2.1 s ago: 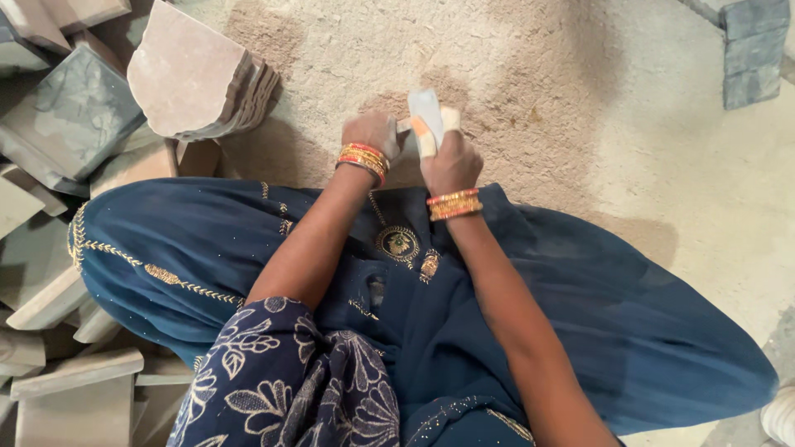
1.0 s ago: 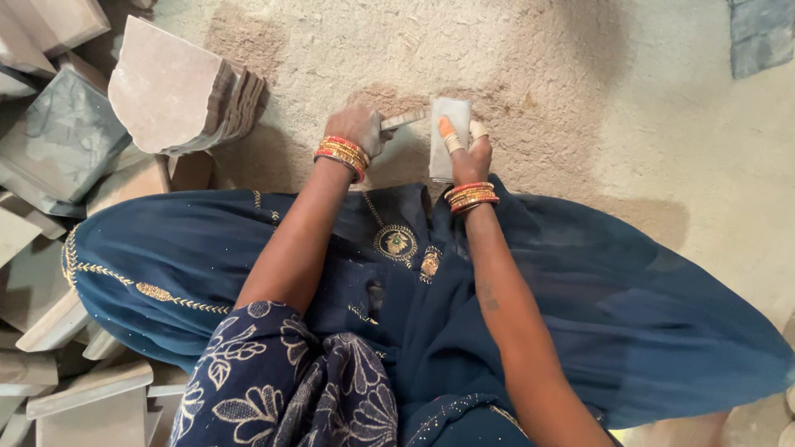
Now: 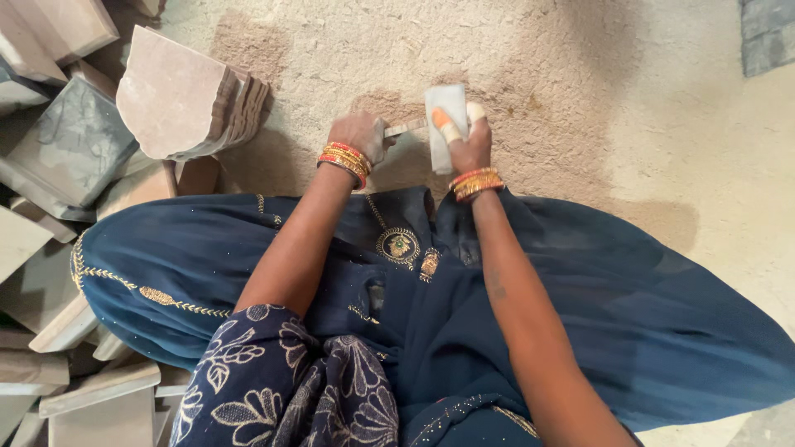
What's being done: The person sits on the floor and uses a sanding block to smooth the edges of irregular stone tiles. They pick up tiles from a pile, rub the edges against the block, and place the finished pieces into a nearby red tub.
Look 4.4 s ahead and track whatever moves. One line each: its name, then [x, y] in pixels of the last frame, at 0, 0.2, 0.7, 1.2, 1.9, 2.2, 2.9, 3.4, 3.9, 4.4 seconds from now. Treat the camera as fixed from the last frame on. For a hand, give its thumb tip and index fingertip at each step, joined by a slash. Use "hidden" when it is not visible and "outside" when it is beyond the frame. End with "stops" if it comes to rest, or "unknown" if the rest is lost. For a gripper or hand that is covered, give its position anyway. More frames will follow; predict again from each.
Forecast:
white-grey sanding block: [446, 127] [447, 133] [442, 136] [431, 134] [426, 106] [417, 126] [412, 94] [413, 124] [440, 127] [432, 111]
right hand: [436, 112]/[450, 111] [436, 115]/[448, 116] [432, 122]/[447, 121] [420, 121]/[443, 120] [429, 113]/[447, 107] [415, 141]/[433, 143] [417, 115]/[433, 108] [410, 125]/[433, 133] [432, 110]/[447, 113] [430, 111]/[451, 108]

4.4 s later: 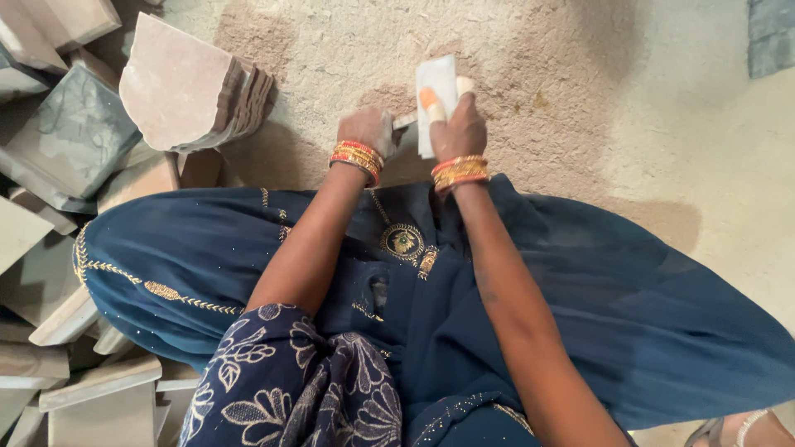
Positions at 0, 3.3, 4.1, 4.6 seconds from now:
white-grey sanding block: [436, 104] hidden [423, 94] [440, 99]
left hand: [395, 135]/[388, 133] [406, 113]/[415, 85] [401, 135]/[413, 95] [410, 130]/[427, 89]
right hand: [434, 105]/[456, 102] [408, 121]/[414, 105] [430, 125]/[431, 111] [439, 125]/[439, 118]

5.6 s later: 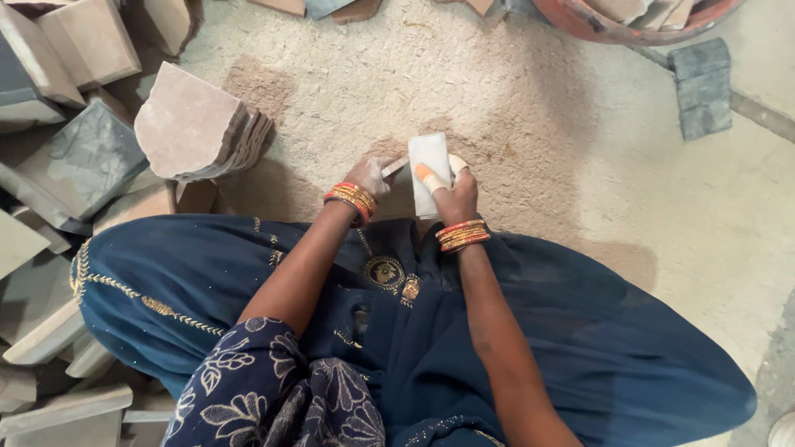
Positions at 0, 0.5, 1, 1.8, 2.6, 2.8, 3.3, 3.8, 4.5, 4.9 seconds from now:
white-grey sanding block: [430, 174] [418, 150] [431, 181] [382, 161] [389, 165] [348, 162] [386, 161] [396, 164] [351, 171] [384, 154]
pinkish dusty stone tile: [394, 166] [396, 171] [383, 155] [344, 168] [347, 166] [354, 162] [350, 168] [360, 167] [318, 186] [347, 162]
left hand: [391, 176]/[405, 159] [391, 187]/[411, 156] [376, 159]/[374, 154] [353, 168]/[340, 165] [353, 168]/[341, 163] [349, 152]/[339, 160] [356, 170]/[349, 167] [362, 171]/[353, 163] [330, 183]/[313, 169] [349, 172]/[341, 155]
right hand: [421, 167]/[433, 158] [421, 159]/[435, 148] [430, 174]/[446, 158] [370, 181]/[369, 177] [387, 181]/[392, 146] [351, 184]/[349, 145] [385, 183]/[390, 149] [395, 185]/[403, 151] [350, 195]/[357, 164] [387, 188]/[399, 156]

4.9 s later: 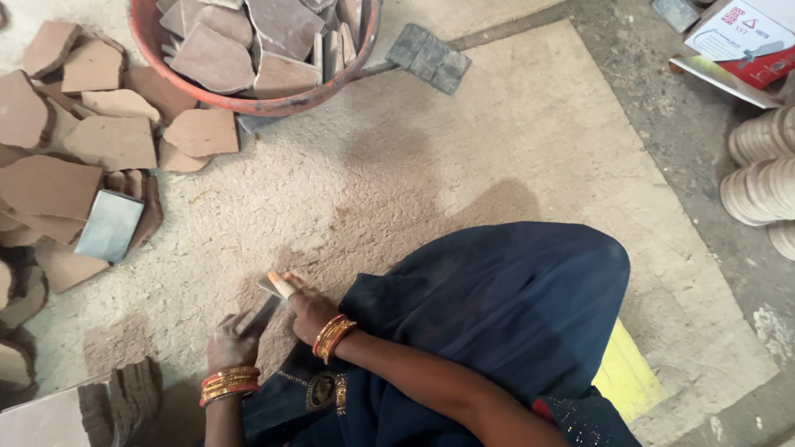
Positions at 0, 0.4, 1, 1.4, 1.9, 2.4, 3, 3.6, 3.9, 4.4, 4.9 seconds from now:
white-grey sanding block: [275, 288] [269, 300] [262, 313] [274, 295] [308, 257] [290, 287] [332, 248] [334, 243] [332, 243] [329, 249] [326, 251]
pinkish dusty stone tile: [258, 318] [261, 326] [260, 341] [270, 322] [259, 305] [267, 316] [28, 392] [31, 444] outside [34, 441] [42, 432]
left hand: [265, 323]/[250, 317] [272, 322]/[267, 316] [264, 337]/[256, 336] [262, 339]/[259, 336] [278, 303]/[265, 294] [288, 308]/[283, 295] [78, 357]/[78, 353] [83, 409]/outside [117, 363]/[24, 427] [119, 361]/[61, 352] [144, 363]/[79, 375]
right hand: [300, 309]/[288, 278] [279, 304]/[264, 287] [282, 319]/[255, 301] [298, 309]/[293, 302] [324, 274]/[316, 262] [315, 301]/[300, 287] [333, 264]/[329, 245] [342, 250]/[331, 240] [339, 251]/[329, 240] [328, 264]/[327, 250] [326, 266]/[323, 249]

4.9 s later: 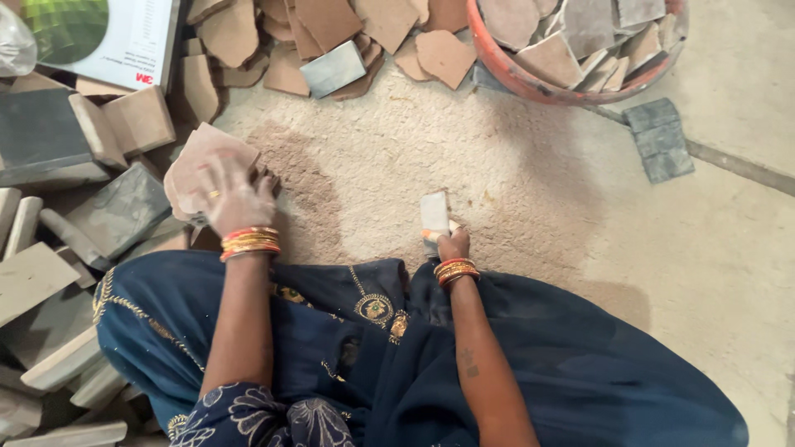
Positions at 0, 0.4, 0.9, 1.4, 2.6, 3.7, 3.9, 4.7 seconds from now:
white-grey sanding block: [435, 219] [435, 216] [411, 215] [412, 223] stops
blue-grey rectangular sanding block: [333, 70] [333, 70] [333, 70] [333, 67] [221, 124] stops
dark brown stone tile: [327, 17] [327, 17] [327, 17] [327, 17] [333, 45] [337, 56] stops
brown arch-shaped stone tile: hidden hidden hidden hidden hidden [399, 86] [409, 91] [446, 119]
left hand: [265, 182]/[227, 153] [253, 171]/[210, 150] [362, 208]/[356, 184] [335, 100]/[299, 79] [341, 59]/[311, 77] [354, 39]/[370, 54] [378, 64]/[386, 88] [399, 122]/[403, 130]
right hand: [426, 229]/[433, 216] [424, 228]/[429, 219] [408, 209]/[405, 209] [407, 212]/[406, 225] [407, 218]/[406, 232] [414, 217]/[409, 228] [412, 217]/[413, 232] [417, 210]/[417, 226]

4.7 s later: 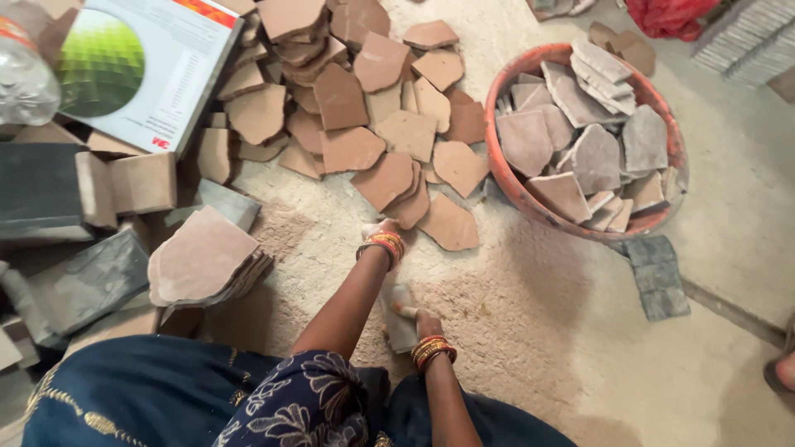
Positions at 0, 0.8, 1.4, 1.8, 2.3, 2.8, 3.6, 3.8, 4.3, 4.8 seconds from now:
white-grey sanding block: [399, 318] [399, 314] [401, 308] [415, 316] [439, 301] [415, 282] [406, 282] [405, 281] [410, 280] [410, 319]
brown arch-shaped stone tile: [410, 207] [418, 195] [365, 273] [371, 283] [398, 275] [389, 292] [385, 294] [385, 289] [388, 287] [391, 286]
left hand: [403, 212]/[406, 220] [413, 187]/[415, 198] [362, 293]/[361, 282] [366, 324]/[346, 271] [381, 265]/[374, 258] [372, 299]/[368, 288] [400, 349]/[379, 318] [399, 382]/[397, 364] [387, 364]/[390, 353] [374, 321]/[371, 308]
right hand: [407, 302]/[405, 317] [395, 302]/[396, 314] [405, 295]/[407, 302] [415, 307]/[411, 309] [436, 304]/[441, 288] [415, 308]/[416, 296] [403, 296]/[403, 280] [403, 295]/[403, 270] [407, 286]/[408, 256] [398, 332]/[405, 305]

